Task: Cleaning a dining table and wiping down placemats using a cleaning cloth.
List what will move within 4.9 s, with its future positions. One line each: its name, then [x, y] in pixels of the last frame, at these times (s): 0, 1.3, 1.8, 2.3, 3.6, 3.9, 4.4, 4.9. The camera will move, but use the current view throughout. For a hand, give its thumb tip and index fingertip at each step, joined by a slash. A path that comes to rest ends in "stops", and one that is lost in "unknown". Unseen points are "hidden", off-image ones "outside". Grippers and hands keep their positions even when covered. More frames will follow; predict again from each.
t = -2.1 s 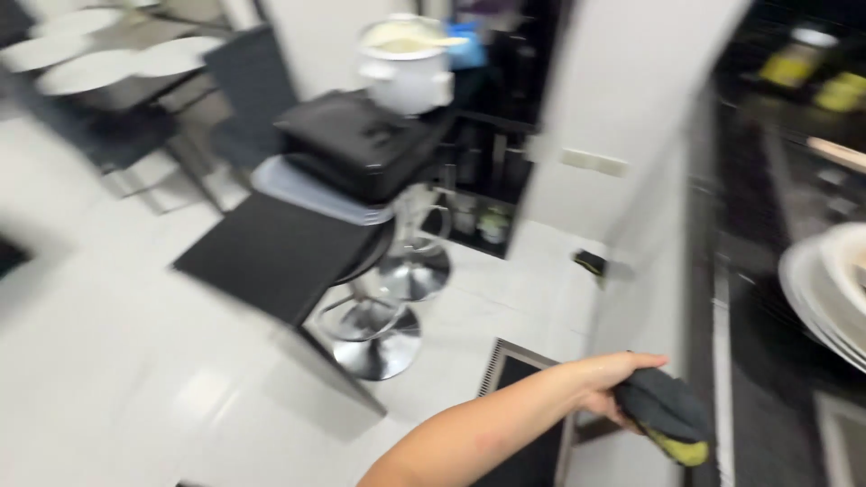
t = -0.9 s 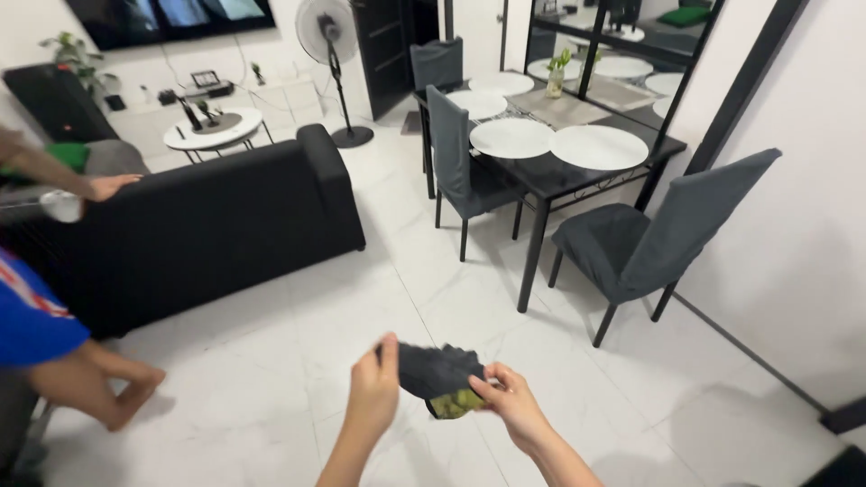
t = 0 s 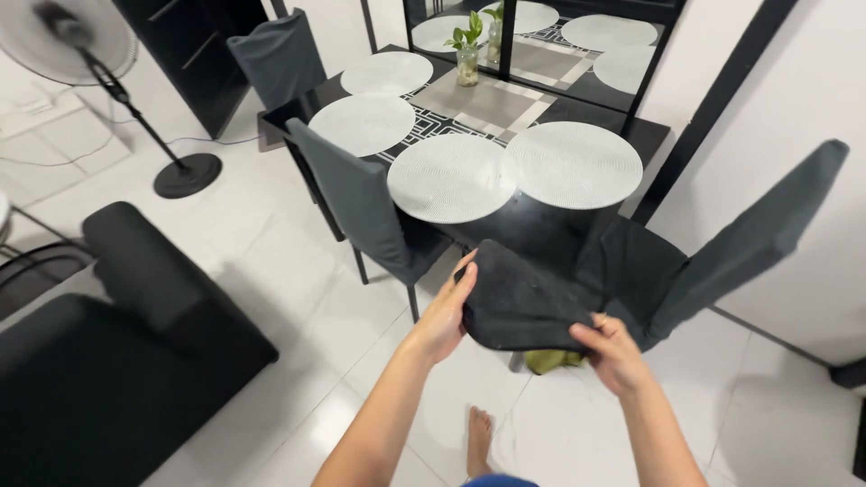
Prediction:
dark grey and yellow-green cleaning cloth: [528, 308] [462, 200] [527, 175] [477, 184] [444, 181] [542, 185] [436, 163] [490, 164]
round white woven placemat: [452, 177] [465, 184] [466, 200] [469, 197] [467, 192] stops
left hand: [471, 271]/[485, 256] [417, 212]/[406, 199] [418, 200]/[412, 206] [409, 198]/[403, 198] stops
right hand: [571, 332]/[561, 322] [472, 204]/[470, 192] [540, 166]/[533, 161] [454, 188]/[455, 177] [433, 199]/[440, 182] [529, 204]/[539, 191] [426, 166]/[423, 156] [475, 165]/[478, 160]

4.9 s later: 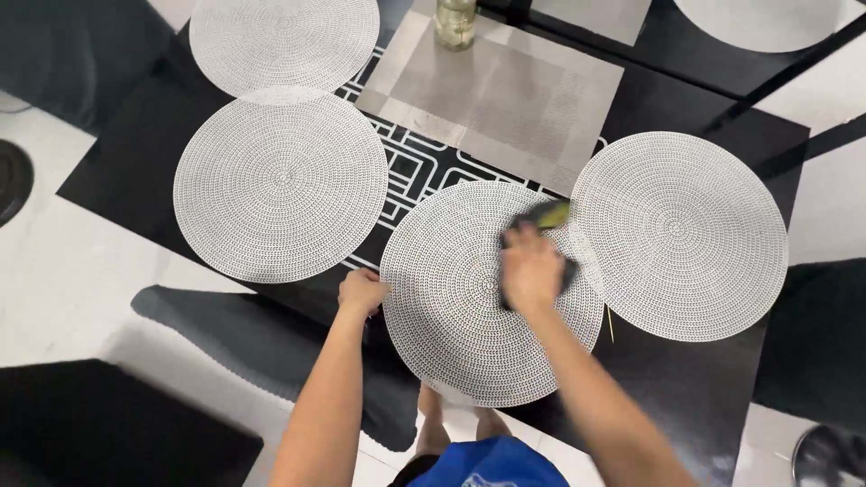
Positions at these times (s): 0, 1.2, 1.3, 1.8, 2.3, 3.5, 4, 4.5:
dark grey and yellow-green cleaning cloth: [537, 250] [713, 247] [694, 242] [451, 206] [521, 322] [504, 305] [634, 208] [591, 255]
round white woven placemat: [491, 291] [496, 180] [478, 225] [482, 274] [474, 266] [473, 260] [475, 196] [254, 389]
left hand: [387, 287]/[378, 285] [508, 296]/[522, 281] [492, 330]/[497, 320] [480, 378]/[484, 359] [480, 367]/[480, 352] [479, 364]/[480, 351] [453, 264]/[452, 249] outside
right hand: [509, 253]/[511, 235] [761, 235]/[733, 213] [719, 228]/[703, 202] [430, 224]/[410, 213] [510, 330]/[496, 308] [490, 322]/[475, 301] [664, 190]/[658, 177] [615, 233]/[603, 222]

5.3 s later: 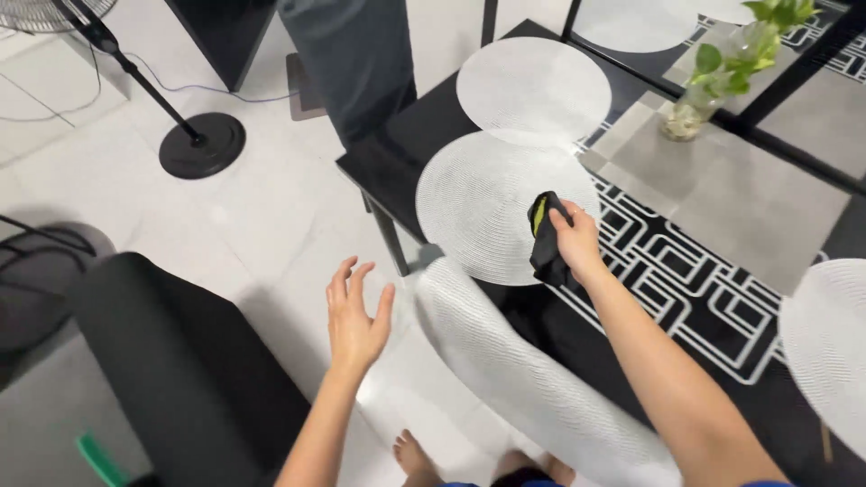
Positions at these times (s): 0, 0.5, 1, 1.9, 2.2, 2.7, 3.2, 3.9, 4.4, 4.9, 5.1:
dark grey and yellow-green cleaning cloth: [548, 237] [486, 216] [477, 224] [437, 161] [492, 242] [529, 179] [588, 286] [448, 101] [415, 143] [402, 181] [497, 192]
round white woven placemat: [503, 206] [503, 206] [491, 203] [460, 177] [460, 171] [457, 171] [550, 15] [445, 147] [445, 141] [440, 132] [442, 132]
left hand: [390, 290]/[373, 267] [364, 189]/[369, 196] [441, 173]/[439, 184] [413, 154]/[408, 150] [415, 150]/[409, 146] [412, 146]/[407, 145] outside [362, 171]/[373, 171] [364, 167]/[376, 166] [362, 159]/[373, 158] [365, 156]/[374, 157]
right hand: [551, 211]/[554, 201] [467, 246]/[470, 213] [455, 251]/[451, 217] [417, 164]/[428, 141] [500, 225]/[514, 230] [522, 174]/[538, 163] [607, 305]/[623, 297] [427, 108]/[426, 87] [396, 150]/[407, 130] [392, 187]/[401, 164] [485, 174]/[506, 168]

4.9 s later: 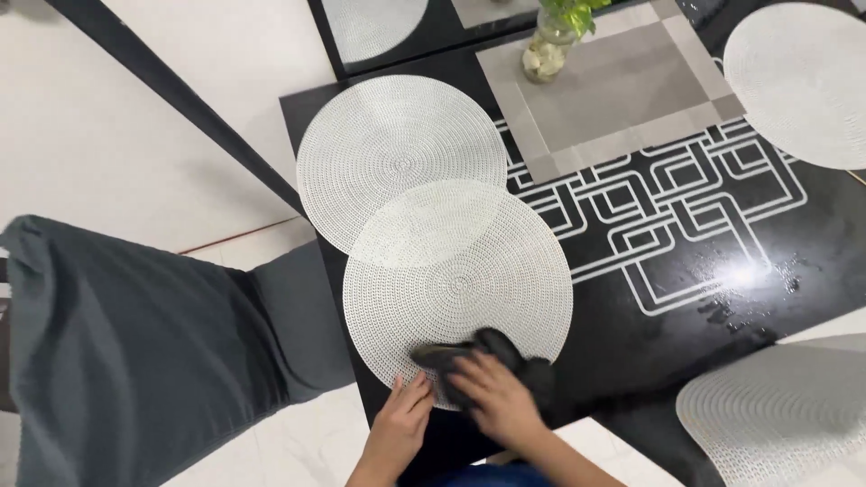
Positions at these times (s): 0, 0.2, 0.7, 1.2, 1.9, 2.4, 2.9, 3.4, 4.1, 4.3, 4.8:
dark grey and yellow-green cleaning cloth: [484, 369] [560, 274] [406, 321] [463, 303] [483, 288] [599, 296] [433, 304] [586, 221] [598, 265] [603, 268] [593, 271]
round white woven placemat: [457, 294] [460, 291] [463, 288] [460, 291] [461, 295] [460, 288] [461, 292] [457, 272] [116, 324] [118, 307] [135, 314]
left hand: [429, 407]/[434, 392] [429, 402]/[435, 390] [428, 398]/[432, 388] [429, 397]/[432, 387] [424, 397]/[428, 389] [415, 375]/[418, 368] [433, 368]/[423, 358] [398, 286]/[397, 279] outside/[5, 377] outside [101, 305]/[88, 313]
right hand: [481, 384]/[463, 359] [521, 269]/[532, 246] [401, 343]/[381, 328] [417, 323]/[428, 273] [458, 286]/[453, 266] [586, 274]/[600, 253] [412, 318]/[397, 306] [576, 223]/[588, 203] [584, 244]/[599, 228] [587, 249]/[603, 229] [568, 251]/[583, 235]

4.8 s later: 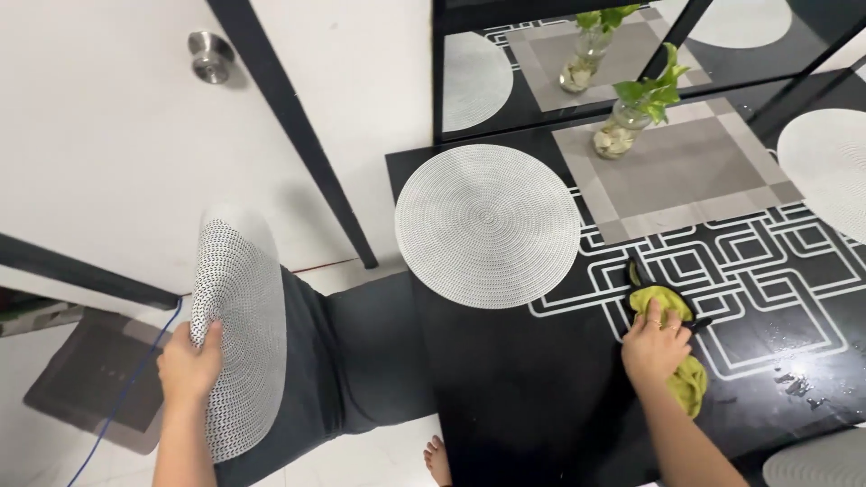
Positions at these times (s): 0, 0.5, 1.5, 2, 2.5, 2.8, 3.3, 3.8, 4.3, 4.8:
dark grey and yellow-green cleaning cloth: [666, 338] [568, 275] [462, 296] [461, 314] [657, 299] [727, 311] [452, 328] [524, 303] [581, 277] [632, 334]
round white woven placemat: [240, 335] [268, 294] stops
round white woven placemat: [487, 225] [487, 225] [461, 309] [500, 288] [513, 263] [548, 188] [486, 304] [484, 303] [486, 309] [484, 295]
left hand: [219, 323]/[203, 330] [371, 279]/[331, 261] [417, 299]/[400, 288] [415, 323]/[393, 307] [442, 239]/[436, 239] [536, 253]/[556, 223] [486, 418]/[496, 400] [486, 414]/[497, 394] [489, 412]/[497, 395] [482, 373]/[487, 365]
right hand: [639, 316]/[654, 301] [581, 265]/[583, 250] [471, 295]/[464, 271] [452, 326]/[445, 294] [678, 288]/[679, 282] [763, 281]/[745, 270] [435, 345]/[409, 329] [497, 306]/[492, 295] [540, 273]/[536, 256] [619, 319]/[615, 296]

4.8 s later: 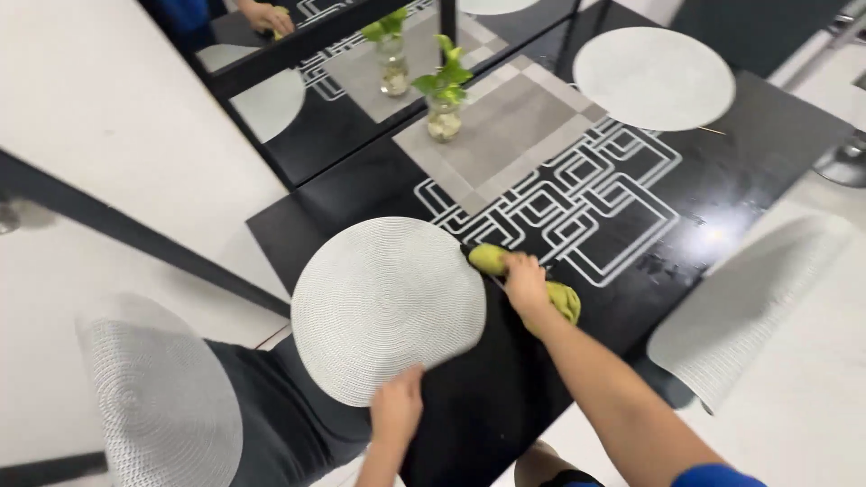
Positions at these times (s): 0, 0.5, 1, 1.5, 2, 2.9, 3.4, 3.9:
dark grey and yellow-green cleaning cloth: [528, 281] [670, 208] outside outside outside hidden hidden outside
round white woven placemat: [388, 308] [595, 191] outside outside outside outside outside outside
left hand: [416, 377]/[419, 368] [581, 101]/[572, 112] outside outside outside outside outside [643, 73]/[617, 118]
right hand: [513, 274]/[502, 256] [676, 154]/[657, 155] outside/[844, 81] outside outside unknown

